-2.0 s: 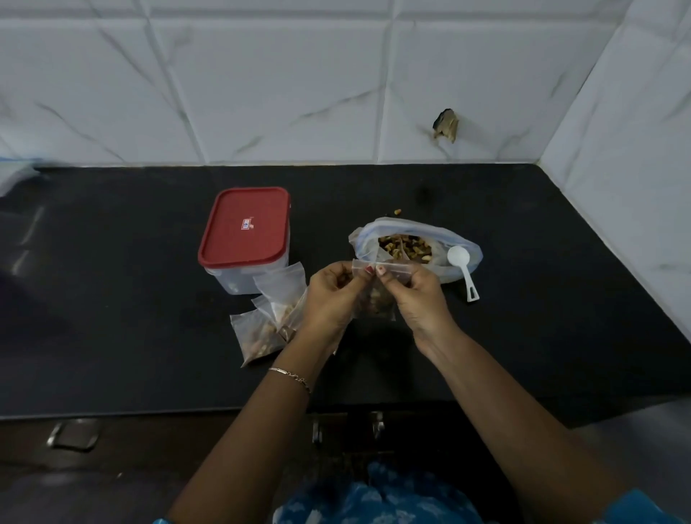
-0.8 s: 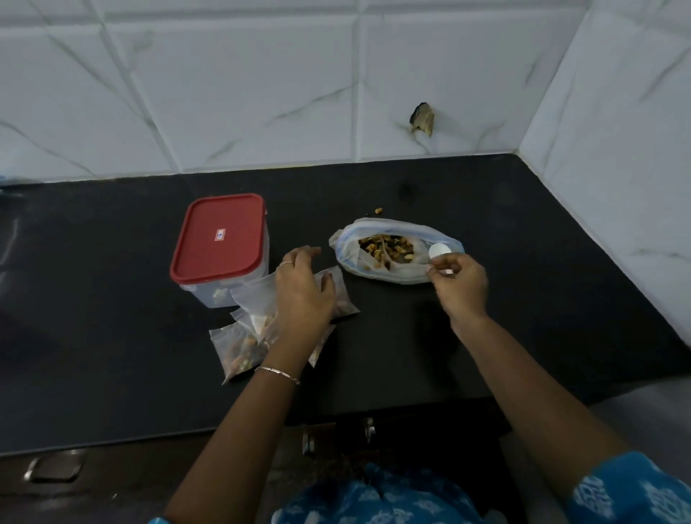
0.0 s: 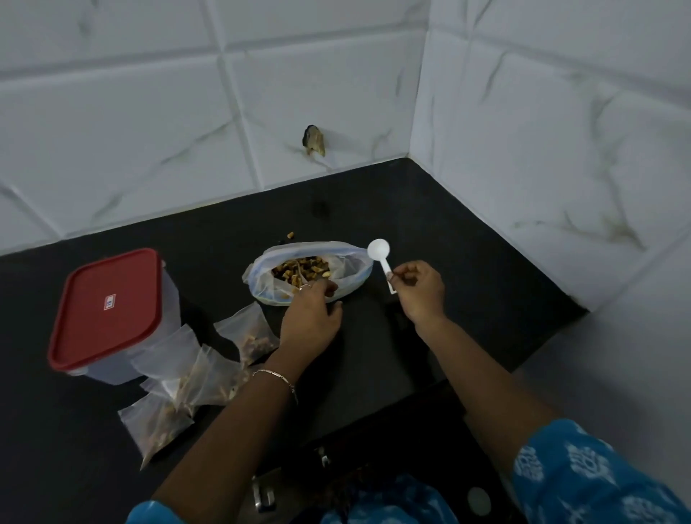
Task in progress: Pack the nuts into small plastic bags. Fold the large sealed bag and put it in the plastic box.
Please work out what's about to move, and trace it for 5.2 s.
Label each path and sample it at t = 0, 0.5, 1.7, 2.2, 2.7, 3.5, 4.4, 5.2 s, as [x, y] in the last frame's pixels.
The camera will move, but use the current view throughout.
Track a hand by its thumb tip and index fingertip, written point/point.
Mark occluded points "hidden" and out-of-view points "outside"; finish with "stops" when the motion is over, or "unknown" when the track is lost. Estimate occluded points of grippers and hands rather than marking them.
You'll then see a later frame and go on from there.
large zip bag with blue seal: [308, 271] [310, 271] [293, 244] [285, 229] [287, 243] [280, 247] stops
white plastic spoon: [383, 260] [415, 261] hidden [400, 288] stops
left hand: [339, 302]/[334, 282] [295, 278]/[287, 260] [230, 232]/[233, 235] [222, 231]/[211, 223] [213, 227]/[212, 237] [210, 234]/[195, 223] [215, 209]/[216, 233] [199, 204]/[200, 201]
right hand: [390, 276]/[395, 272] [413, 266]/[413, 262] [335, 207]/[332, 211] [336, 196]/[331, 194] [337, 202]/[335, 205] [348, 203]/[344, 193] [331, 184]/[320, 199] [333, 194]/[338, 205]

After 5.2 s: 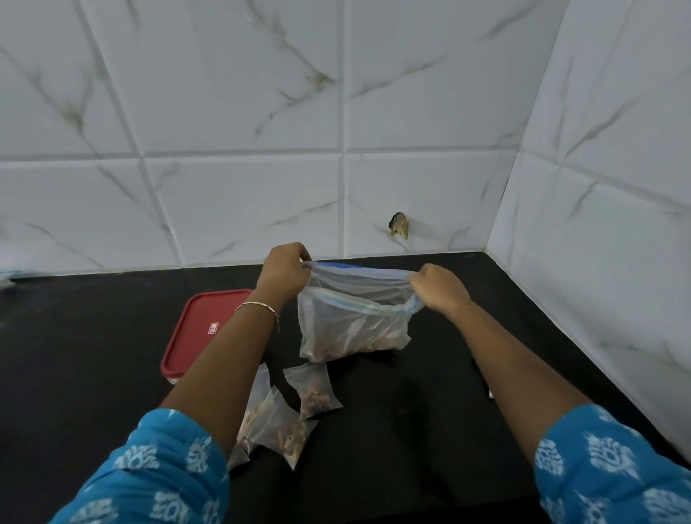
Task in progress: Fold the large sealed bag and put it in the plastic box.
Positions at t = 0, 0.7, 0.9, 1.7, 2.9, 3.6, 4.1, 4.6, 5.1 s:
large zip bag with blue seal: [355, 311] [362, 293] [356, 293] [366, 301] [367, 308] [367, 304] [366, 302] [363, 298] [363, 294]
left hand: [303, 264]/[304, 262] [307, 269]/[309, 275] [310, 273]/[305, 278] [307, 268]/[310, 268] [314, 256]/[312, 263] [306, 251]/[304, 250] [304, 256]/[287, 248] [281, 242]/[305, 243] [301, 240]/[294, 234]
right hand: [416, 277]/[417, 287] [424, 273]/[404, 267] [410, 269]/[397, 263] [419, 273]/[417, 272] [430, 271]/[422, 271] [433, 269]/[429, 272] [437, 261]/[441, 249] [443, 245]/[423, 247] [433, 236]/[441, 236]

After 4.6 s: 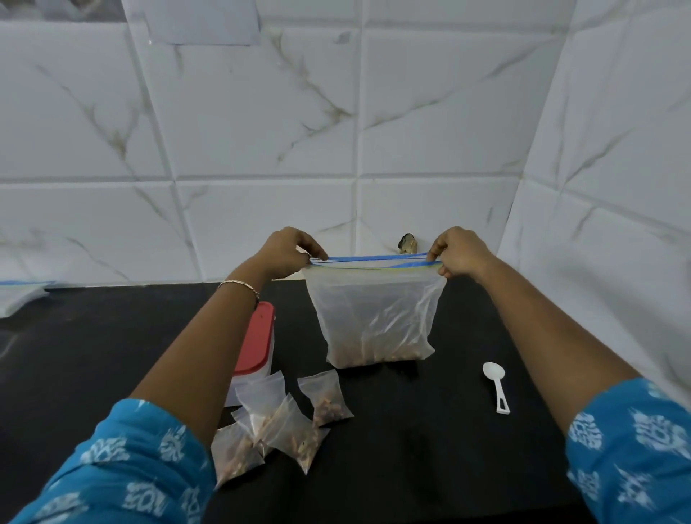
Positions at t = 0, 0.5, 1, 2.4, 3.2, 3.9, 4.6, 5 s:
large zip bag with blue seal: [375, 310] [375, 307] [372, 304] [373, 300] [369, 333] [370, 347] stops
left hand: [301, 256]/[322, 258] [319, 255]/[312, 250] [302, 247]/[300, 235] [312, 293]/[319, 305] [350, 367]/[347, 334] [355, 364]/[357, 346] [345, 328]/[341, 333] [343, 330]/[315, 334]
right hand: [450, 262]/[431, 264] [440, 254]/[448, 253] [438, 246]/[443, 244] [432, 283]/[424, 296] [401, 381]/[403, 327] [402, 383]/[386, 346] [400, 335]/[409, 343] [401, 328]/[424, 341]

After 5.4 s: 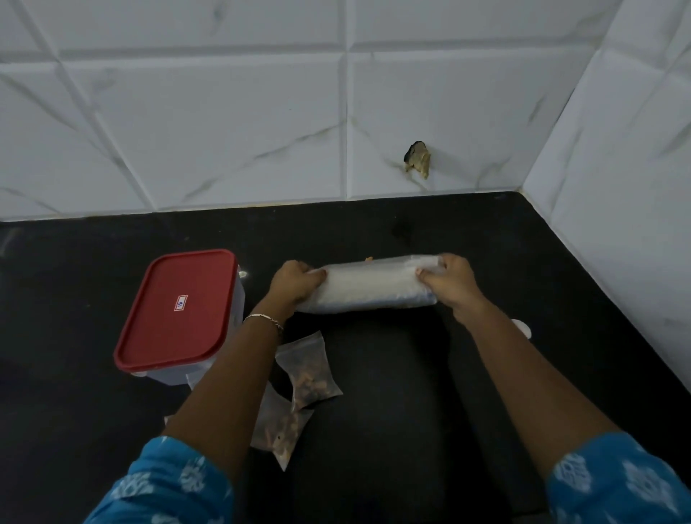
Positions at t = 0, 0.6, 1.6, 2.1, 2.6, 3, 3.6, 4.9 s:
large zip bag with blue seal: [373, 284] [360, 253] [363, 285] stops
clear plastic box: [181, 370] [181, 370] [181, 370] [195, 358] [208, 300] [335, 304] [399, 363] [385, 348]
red box lid: [180, 306] [180, 306] [180, 306] [186, 303] [191, 229] [331, 246] [402, 326] [413, 335]
left hand: [326, 269]/[320, 280] [343, 276]/[338, 246] [239, 268]/[225, 242] [134, 322]/[145, 331] [116, 240]/[137, 242] [275, 233]/[283, 238] [376, 298]/[351, 272] [379, 397]/[354, 310]
right hand: [416, 271]/[424, 265] [382, 279]/[380, 237] [315, 266]/[314, 247] [218, 295]/[228, 289] [232, 231]/[249, 206] [394, 226]/[404, 227] [469, 321]/[470, 301] [369, 295]/[386, 299]

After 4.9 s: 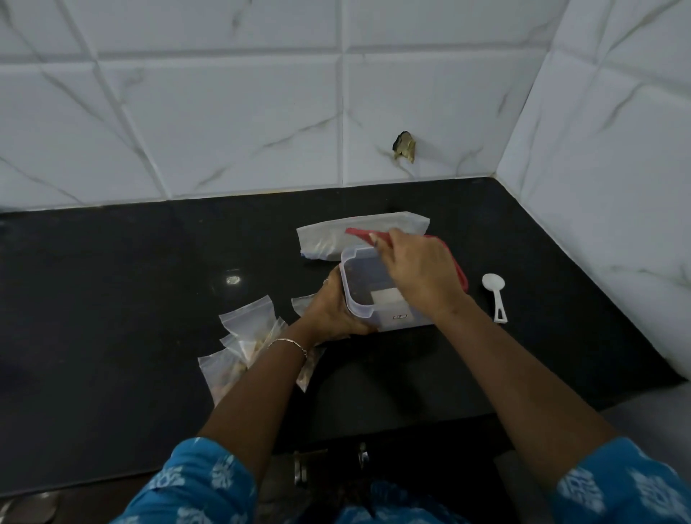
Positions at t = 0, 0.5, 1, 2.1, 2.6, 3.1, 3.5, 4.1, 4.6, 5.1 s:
large zip bag with blue seal: [356, 233] [356, 233] [356, 233] [372, 219] [367, 228] [367, 230] [385, 192] [436, 235] [423, 270] [421, 268]
clear plastic box: [383, 297] [403, 284] [417, 277] stops
red box lid: [408, 248] [509, 215] [582, 304] [565, 300] stops
left hand: [381, 330]/[357, 265] [383, 327]/[364, 262] [408, 324]/[389, 256] [338, 242]/[337, 218] [340, 254]/[332, 231] [343, 244]/[326, 231] [345, 199]/[338, 197] [389, 240]/[373, 221] [382, 270]/[393, 261] [379, 264]/[384, 252]
right hand: [372, 234]/[385, 242] [593, 175]/[558, 195] [630, 350]/[628, 338] [423, 219]/[412, 217] [397, 223]/[400, 229] [401, 232]/[396, 227] [424, 190]/[420, 186] [480, 220]/[482, 219] [453, 256]/[442, 243] [450, 260]/[442, 249]

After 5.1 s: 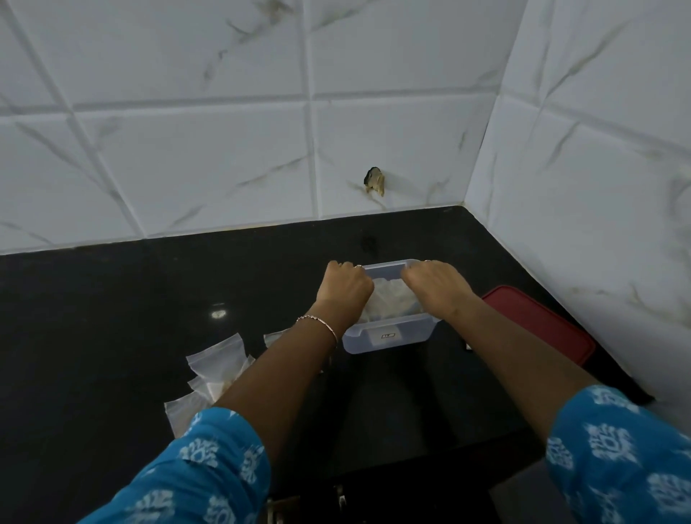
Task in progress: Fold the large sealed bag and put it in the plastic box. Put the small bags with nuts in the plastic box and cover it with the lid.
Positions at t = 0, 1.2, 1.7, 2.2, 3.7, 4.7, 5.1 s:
small bag of nuts: [218, 364] [218, 364] [218, 364] [218, 364] [218, 364] [260, 278] [361, 275]
small bag of nuts: hidden hidden hidden hidden [257, 393] [281, 299] [396, 271]
left hand: [350, 296]/[355, 284] [354, 293]/[359, 252] [360, 302]/[363, 254] [343, 279]/[338, 274] [190, 386]/[172, 384] [239, 273]/[236, 274] [351, 261]/[349, 255]
right hand: [418, 290]/[411, 279] [396, 309]/[392, 293] [397, 310]/[391, 293] [406, 300]/[402, 287] [253, 381]/[252, 352] [295, 278]/[286, 278] [413, 254]/[407, 252]

